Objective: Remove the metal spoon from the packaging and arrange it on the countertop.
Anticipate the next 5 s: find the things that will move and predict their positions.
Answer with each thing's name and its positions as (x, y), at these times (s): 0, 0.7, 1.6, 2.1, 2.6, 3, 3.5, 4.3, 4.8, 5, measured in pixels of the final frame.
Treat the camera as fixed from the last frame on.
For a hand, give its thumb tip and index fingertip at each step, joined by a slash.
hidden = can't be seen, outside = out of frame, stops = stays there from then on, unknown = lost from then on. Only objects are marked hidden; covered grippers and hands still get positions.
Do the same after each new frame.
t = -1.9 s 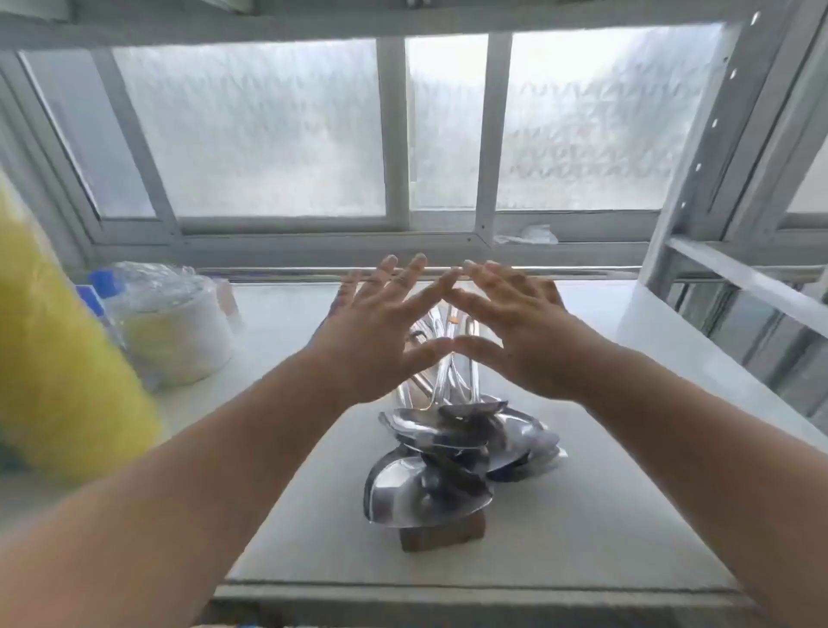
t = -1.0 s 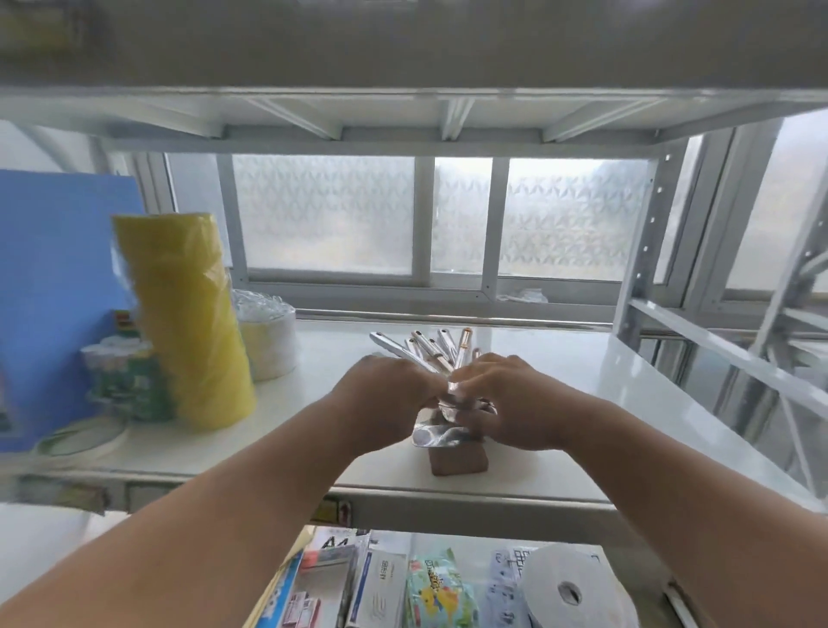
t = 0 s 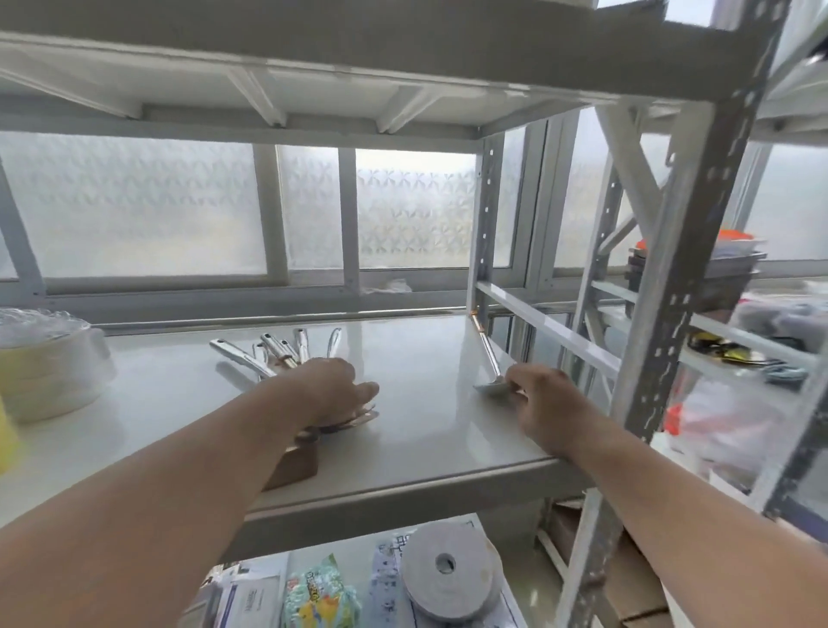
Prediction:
small steel ladle spoon: (333, 350) (292, 345) (458, 351) (463, 350) (455, 359) stops
solid steel spatula: (252, 364) (252, 364) (252, 364) (252, 364) (252, 364) (267, 376) (180, 385) (322, 347) (415, 358) (419, 358)
solid steel spatula: hidden hidden (304, 370) (304, 370) (304, 370) (304, 370) (304, 370) (239, 365) (263, 362) (274, 357)
left hand: (375, 385)/(346, 394) (316, 398)/(311, 408) (464, 395)/(452, 403) (493, 378)/(485, 383) (364, 377)/(351, 352) (287, 434)/(293, 426) (165, 437)/(143, 457) (227, 425)/(226, 429) (283, 394)/(287, 398) (273, 389)/(290, 396)
right hand: (517, 399)/(515, 400) (512, 387)/(532, 401) (517, 400)/(522, 376) (519, 395)/(526, 392) (438, 395)/(438, 365) (311, 442)/(289, 422) (189, 441)/(185, 425) (361, 390)/(335, 368) (416, 401)/(416, 404) (410, 399)/(420, 403)

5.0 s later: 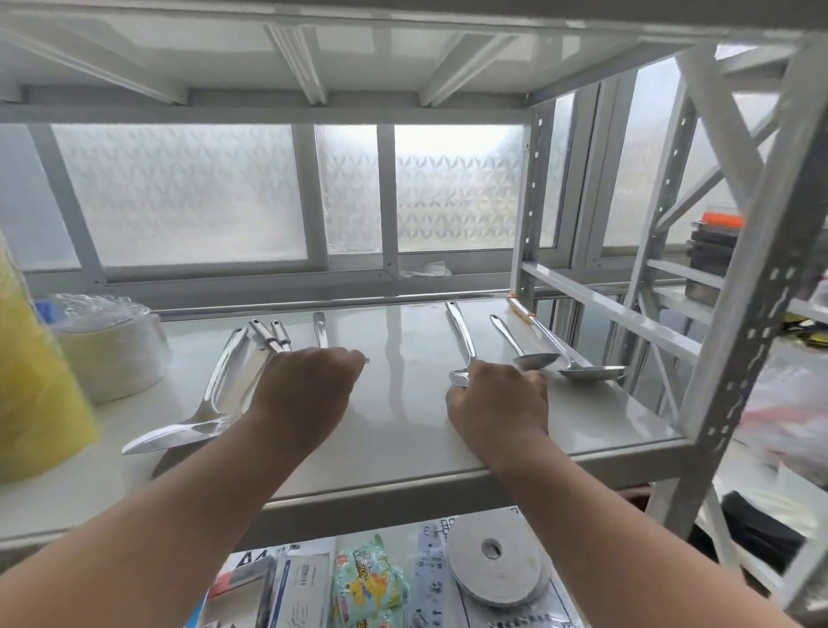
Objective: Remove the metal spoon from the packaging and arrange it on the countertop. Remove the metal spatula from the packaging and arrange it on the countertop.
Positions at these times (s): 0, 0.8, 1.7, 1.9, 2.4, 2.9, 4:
solid steel spatula: (322, 341) (415, 346) stops
solid steel spatula: (215, 386) (215, 386) (181, 377) (178, 364) (334, 308) (392, 340) (387, 347)
slotted steel turner: (274, 344) (274, 344) (262, 359) (244, 365) (234, 366) (234, 366) (217, 376)
slotted steel turner: (283, 338) (283, 338) (283, 338) (283, 338) (283, 338) (283, 338) (233, 369)
left hand: (327, 372)/(344, 379) (439, 399)/(449, 395) (224, 449)/(211, 436) (188, 389)/(173, 419) (336, 334)/(336, 344) (417, 354)/(407, 397) (179, 434)/(195, 439)
right hand: (464, 383)/(473, 388) (465, 388)/(471, 388) (292, 412)/(277, 407) (272, 413)/(254, 420) (307, 435)/(301, 408) (386, 412)/(388, 419) (212, 436)/(195, 414)

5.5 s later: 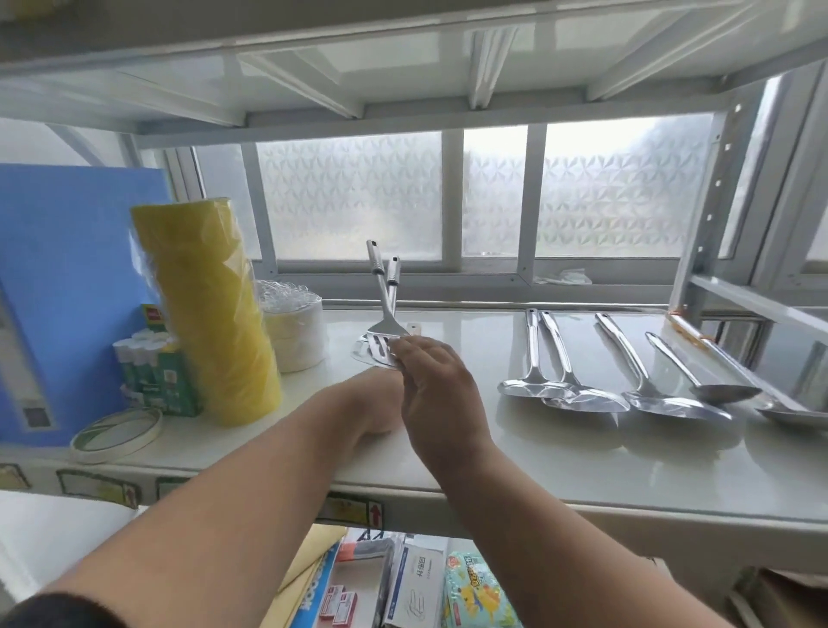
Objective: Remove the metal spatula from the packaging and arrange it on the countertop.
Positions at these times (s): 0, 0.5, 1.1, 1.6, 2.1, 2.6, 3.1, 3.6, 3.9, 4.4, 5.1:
wooden spatula: (414, 330) (439, 347) (469, 367) stops
slotted steel turner: (384, 303) (397, 297) (389, 317) (404, 337) (412, 351) (414, 351) (410, 353) (410, 346) (412, 356) (407, 365) (407, 365)
slotted steel turner: (392, 299) (405, 299) (397, 314) (337, 351) (363, 349) (384, 337) (381, 344) (379, 343) (378, 351) stops
right hand: (410, 363)/(396, 349) (422, 362)/(407, 334) (406, 368)/(393, 362) (431, 395)/(407, 395) (418, 386)/(407, 394) (412, 402)/(400, 391) (398, 389)/(398, 389) (385, 417)/(396, 421) (385, 415)/(392, 388) (527, 404)/(521, 359) (632, 412)/(603, 397)

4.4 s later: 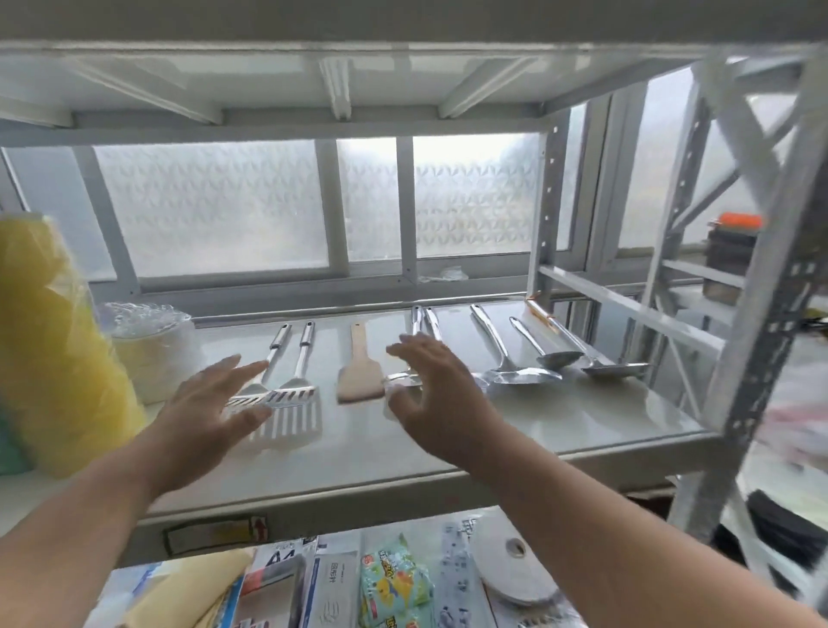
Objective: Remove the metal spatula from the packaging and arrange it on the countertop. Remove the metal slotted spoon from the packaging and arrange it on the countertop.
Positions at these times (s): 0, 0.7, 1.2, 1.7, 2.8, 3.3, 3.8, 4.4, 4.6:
large steel ladle with orange handle: (574, 341) (574, 341) (574, 341) (574, 335) (432, 260) (489, 258) (569, 267) (564, 313) (565, 322)
small steel ladle spoon: (536, 343) (536, 343) (536, 343) (536, 343) (536, 343) (536, 343) (536, 343) (525, 313) (502, 313)
solid steel spatula: (501, 348) (502, 344) (475, 333) stops
solid steel spatula: (415, 328) (414, 350) (395, 351) stops
left hand: (265, 407)/(274, 365) (420, 391)/(423, 372) (421, 403)/(389, 405) (504, 384)/(482, 354) (355, 310)/(351, 318) (513, 342)/(504, 346) (587, 350)/(603, 343) (530, 345)/(538, 345) (520, 347)/(529, 348)
right hand: (400, 393)/(394, 353) (491, 386)/(470, 377) (484, 389)/(465, 347) (638, 373)/(617, 376) (543, 356)/(500, 333) (497, 378)/(502, 341) (610, 341)/(608, 352) (597, 348)/(596, 355) (596, 350)/(602, 358)

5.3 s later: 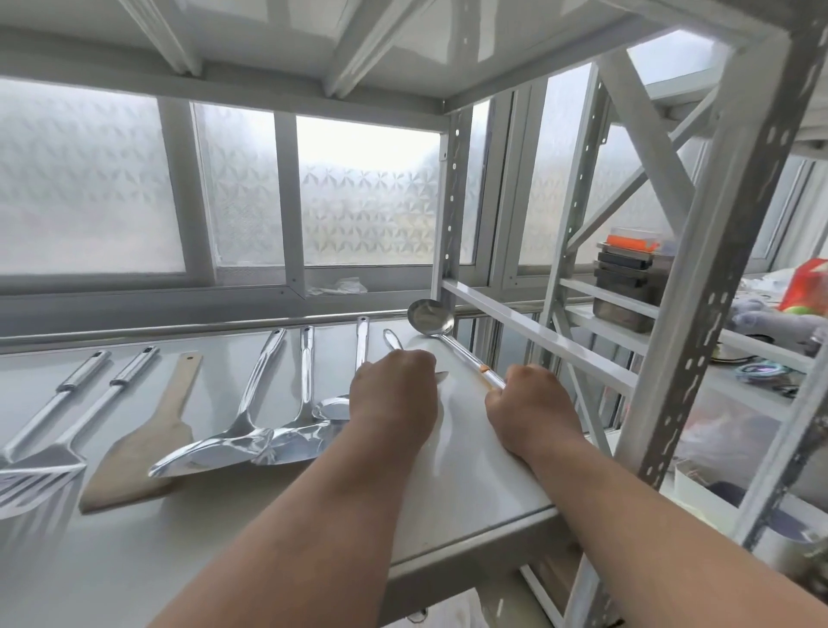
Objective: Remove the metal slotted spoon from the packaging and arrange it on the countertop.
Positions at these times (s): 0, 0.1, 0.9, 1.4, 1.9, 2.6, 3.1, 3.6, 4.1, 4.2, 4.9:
small steel ladle spoon: (397, 347) (394, 347) (399, 348) (409, 310) (363, 296) (350, 359) (386, 386) (446, 371) (435, 378) (431, 378) (432, 363)
solid steel spatula: (307, 390) (307, 390) (307, 390) (307, 390) (307, 390) (307, 390) (307, 390) (307, 390) (295, 366) (292, 365) (278, 361)
left hand: (420, 374)/(425, 383) (420, 374)/(425, 381) (418, 375)/(424, 380) (422, 368)/(439, 364) (259, 381)/(277, 386) (197, 358)/(249, 350) (287, 346)/(299, 332) (395, 396)/(365, 363) (365, 424)/(359, 415) (362, 424)/(358, 411) (355, 417)/(353, 415)
right hand: (500, 384)/(510, 390) (500, 384)/(511, 389) (500, 390)/(513, 396) (478, 388)/(504, 376) (447, 381)/(455, 281) (459, 318)/(448, 330) (486, 396)/(482, 388) (474, 399)/(471, 381) (450, 409)/(457, 403) (451, 412)/(456, 412) (469, 395)/(462, 383)

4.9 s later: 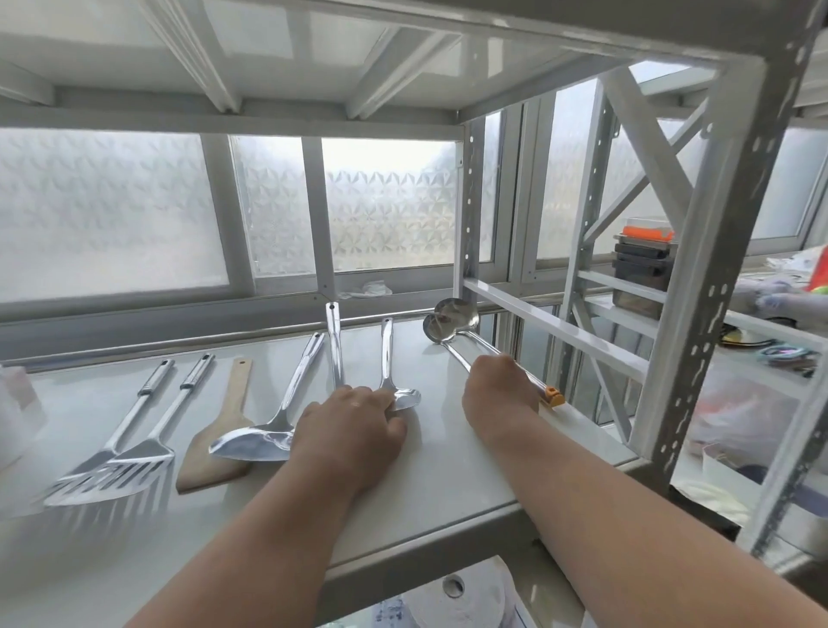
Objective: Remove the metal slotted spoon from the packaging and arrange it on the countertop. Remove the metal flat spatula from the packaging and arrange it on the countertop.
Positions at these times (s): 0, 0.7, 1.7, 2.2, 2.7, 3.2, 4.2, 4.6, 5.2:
solid steel spatula: (386, 364) (386, 364) (386, 364) (385, 365) (329, 361) (313, 364) (397, 352) (397, 354) (398, 361)
solid steel spatula: (336, 363) (336, 365) (341, 364) (329, 368) (88, 465) (88, 465) (269, 396) (269, 390) (258, 405)
left hand: (394, 409)/(391, 407) (390, 410)/(389, 411) (387, 407)/(386, 410) (384, 407)/(379, 415) (305, 387)/(332, 374) (250, 397)/(199, 386) (362, 439)/(325, 448) (350, 444)/(321, 460) (348, 444)/(324, 457)
right hand: (494, 386)/(487, 375) (498, 381)/(491, 375) (503, 387)/(492, 381) (473, 382)/(469, 365) (445, 401)/(428, 369) (442, 352)/(438, 341) (443, 407)/(428, 392) (412, 395)/(417, 384) (427, 400)/(420, 393)

